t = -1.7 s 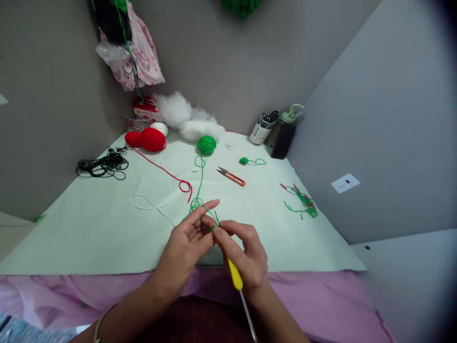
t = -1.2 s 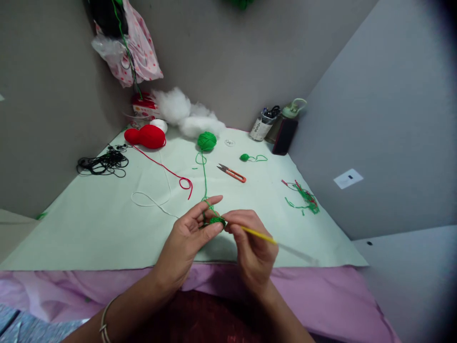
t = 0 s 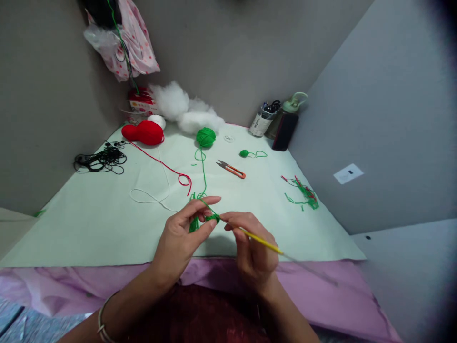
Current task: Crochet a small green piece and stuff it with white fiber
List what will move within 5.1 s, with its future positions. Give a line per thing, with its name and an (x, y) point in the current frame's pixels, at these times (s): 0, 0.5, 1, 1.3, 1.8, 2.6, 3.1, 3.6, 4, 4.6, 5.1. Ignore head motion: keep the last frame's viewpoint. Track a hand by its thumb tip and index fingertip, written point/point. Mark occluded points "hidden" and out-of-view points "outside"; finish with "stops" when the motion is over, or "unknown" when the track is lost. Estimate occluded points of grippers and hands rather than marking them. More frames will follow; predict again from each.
yellow-handled crochet hook: (260, 240) (272, 236) (240, 257) (262, 218) (265, 207) (240, 272) (276, 224) (244, 254) (263, 220) (271, 230) (274, 230)
small green crochet piece: (212, 219) (215, 220) (216, 215) (223, 222) (221, 223) (220, 220) (216, 218) (218, 217) (223, 224) (216, 222) (217, 222)
right hand: (234, 229)/(223, 225) (244, 225)/(234, 216) (225, 228)/(216, 218) (243, 212)/(231, 212) (253, 204)/(240, 211) (225, 233)/(217, 225) (257, 216)/(249, 216) (226, 226)/(220, 217) (240, 214)/(232, 214) (246, 225)/(233, 220) (247, 223)/(235, 220)

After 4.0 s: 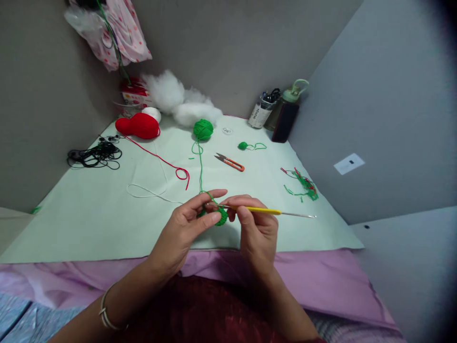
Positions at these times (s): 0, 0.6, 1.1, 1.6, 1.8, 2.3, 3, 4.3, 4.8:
yellow-handled crochet hook: (261, 211) (269, 221) (272, 221) (273, 216) (269, 213) (263, 214) (260, 210) (271, 217) (269, 219)
left hand: (222, 210)/(224, 191) (217, 210)/(219, 193) (217, 210)/(220, 194) (219, 206)/(221, 187) (220, 207)/(221, 188) (223, 213)/(227, 197) (227, 217)/(224, 190) (220, 206)/(216, 207) (226, 210)/(222, 187)
right hand: (238, 205)/(229, 205) (243, 216)/(230, 212) (245, 215)/(233, 211) (250, 209)/(238, 209) (245, 206)/(234, 208) (239, 209)/(229, 209) (240, 205)/(229, 205) (245, 209)/(234, 209) (242, 212)/(230, 212)

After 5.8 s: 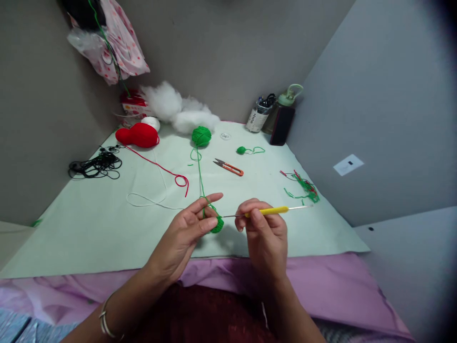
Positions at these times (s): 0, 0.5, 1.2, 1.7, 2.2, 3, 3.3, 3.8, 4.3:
yellow-handled crochet hook: (268, 212) (262, 216) (343, 225) (275, 202) (277, 215) (277, 219) (275, 219) (265, 221) (272, 211)
small green crochet piece: (217, 224) (219, 222) (352, 240) (263, 225) (241, 236) (230, 223) (225, 221) (225, 225) (220, 224)
loose tangle of green yarn: hidden hidden (115, 173) (110, 188) stops
left hand: (222, 217)/(221, 195) (221, 215)/(221, 198) (128, 169)/(135, 164) (192, 206)/(173, 215) (216, 199)/(236, 220) (239, 230)/(226, 185) (233, 224)/(229, 192) (228, 223)/(219, 184) (226, 221)/(223, 191)
right hand: (250, 207)/(240, 213) (239, 210)/(230, 213) (361, 213)/(359, 225) (264, 201)/(257, 208) (259, 214)/(248, 219) (253, 212)/(243, 212) (251, 213)/(242, 213) (239, 217)/(231, 217) (256, 208)/(243, 215)

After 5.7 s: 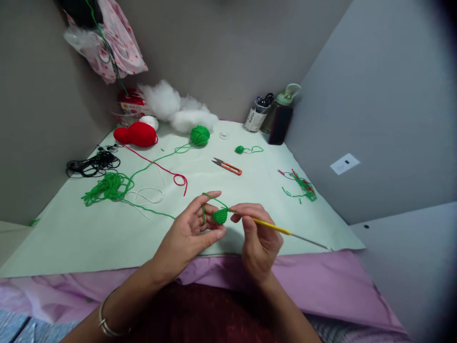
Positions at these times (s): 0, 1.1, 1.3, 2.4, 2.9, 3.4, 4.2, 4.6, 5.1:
yellow-handled crochet hook: (270, 226) (263, 219) (242, 257) (254, 254) (261, 219) (258, 215) (268, 223) (259, 250) (235, 255)
small green crochet piece: (220, 216) (219, 220) (213, 217) (213, 218) (214, 218) (213, 218) (210, 219) (216, 221) (214, 215)
left hand: (227, 229)/(221, 193) (227, 220)/(223, 194) (226, 217)/(220, 191) (222, 217)/(217, 191) (225, 218)/(223, 195) (222, 216)/(223, 198) (218, 219)/(219, 198) (219, 214)/(224, 198) (222, 214)/(223, 196)
right hand: (243, 214)/(234, 213) (237, 213)/(227, 214) (224, 226)/(215, 217) (226, 230)/(217, 223) (233, 213)/(224, 210) (237, 210)/(228, 213) (243, 219)/(231, 217) (231, 228)/(221, 220) (220, 227)/(213, 217)

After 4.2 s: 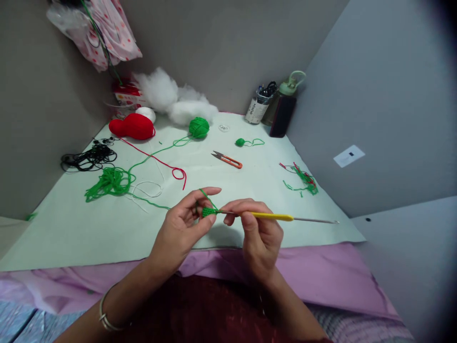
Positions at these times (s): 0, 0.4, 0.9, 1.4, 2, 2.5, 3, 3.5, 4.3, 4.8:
yellow-handled crochet hook: (269, 216) (259, 244) (235, 249) (263, 203) (269, 220) (242, 256) (255, 229) (260, 208) (234, 253) (250, 230)
right hand: (242, 213)/(230, 211) (230, 222)/(219, 214) (219, 221)/(211, 210) (240, 200)/(228, 202) (239, 214)/(227, 212) (223, 223)/(211, 216) (222, 215)/(213, 209) (235, 202)/(227, 202) (217, 221)/(208, 214) (221, 216)/(212, 208)

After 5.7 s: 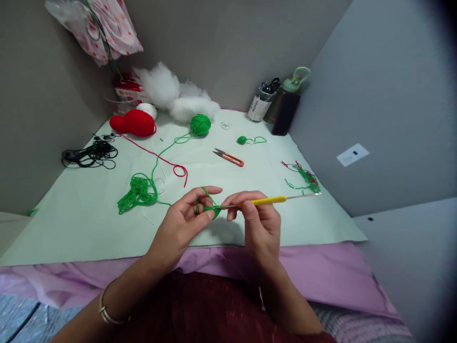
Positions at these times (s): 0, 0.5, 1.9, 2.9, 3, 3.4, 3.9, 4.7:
yellow-handled crochet hook: (266, 201) (239, 252) (260, 198) (253, 248) (237, 253) (258, 208) (256, 228) (276, 184)
small green crochet piece: (213, 212) (215, 207) (213, 213) (214, 210) (218, 209) (218, 213) (216, 209) (215, 197)
left hand: (217, 208)/(220, 190) (219, 203)/(223, 189) (214, 205)/(217, 190) (223, 209)/(216, 187) (223, 206)/(223, 191) (223, 209)/(224, 190) (224, 204)/(226, 184) (220, 194)/(233, 178)
right hand: (244, 200)/(231, 204) (222, 219)/(209, 212) (244, 196)/(232, 202) (223, 219)/(214, 213) (222, 218)/(211, 214) (235, 200)/(223, 203) (228, 212)/(218, 205) (258, 182)/(246, 186)

